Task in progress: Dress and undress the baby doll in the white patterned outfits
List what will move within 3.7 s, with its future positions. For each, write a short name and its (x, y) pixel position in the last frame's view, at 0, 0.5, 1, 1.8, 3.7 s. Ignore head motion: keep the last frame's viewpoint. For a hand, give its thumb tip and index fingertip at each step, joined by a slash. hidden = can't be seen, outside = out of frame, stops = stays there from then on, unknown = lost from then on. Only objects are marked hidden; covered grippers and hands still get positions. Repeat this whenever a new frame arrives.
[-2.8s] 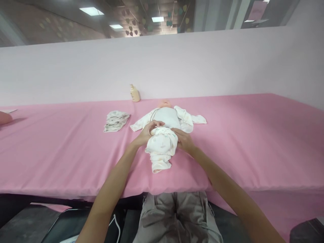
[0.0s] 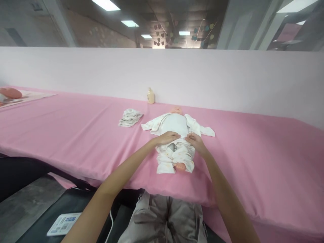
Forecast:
white patterned baby pants: (175, 155) (174, 157) (174, 157) (174, 155) (174, 148)
left hand: (182, 135)/(175, 141) (178, 148)/(177, 148) (172, 142)/(175, 141) (170, 141)/(166, 142) (167, 127)/(160, 131)
right hand: (184, 137)/(188, 139) (182, 149)/(178, 144) (181, 142)/(181, 144) (180, 142)/(180, 145) (186, 132)/(188, 136)

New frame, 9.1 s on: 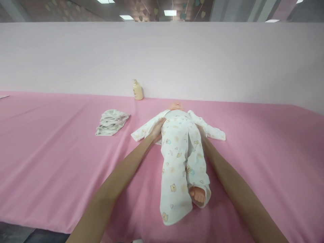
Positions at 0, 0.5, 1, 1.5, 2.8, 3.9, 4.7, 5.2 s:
white patterned baby pants: (181, 157) (180, 158) (181, 157) (178, 163) stops
white patterned baby shirt: (186, 122) (186, 122) (186, 122) (183, 123) (184, 123) (182, 125) (176, 125) (178, 128)
left hand: (167, 119)/(167, 122) (167, 121)/(163, 125) (165, 119)/(162, 122) (154, 116)/(155, 112) (178, 127)/(182, 118) (184, 109)/(188, 107) (175, 118)/(179, 114) (178, 112)/(178, 114)

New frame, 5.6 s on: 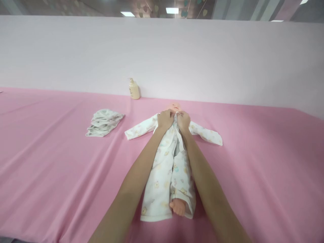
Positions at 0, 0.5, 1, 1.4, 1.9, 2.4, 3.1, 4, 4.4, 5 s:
left hand: (173, 114)/(174, 115) (173, 114)/(175, 114) (173, 115)/(174, 114) (175, 114)/(174, 115) (173, 115)/(173, 114) (173, 115)/(172, 114) (174, 123)/(176, 122) (175, 122)/(174, 115) (174, 122)/(173, 117) (172, 141)/(175, 135)
right hand: (179, 114)/(176, 114) (177, 112)/(177, 114) (174, 115)/(174, 115) (173, 117)/(174, 117) (173, 116)/(174, 117) (176, 117)/(175, 117) (178, 122)/(178, 122) (176, 125)/(175, 124) (175, 123)/(177, 122) (179, 137)/(177, 138)

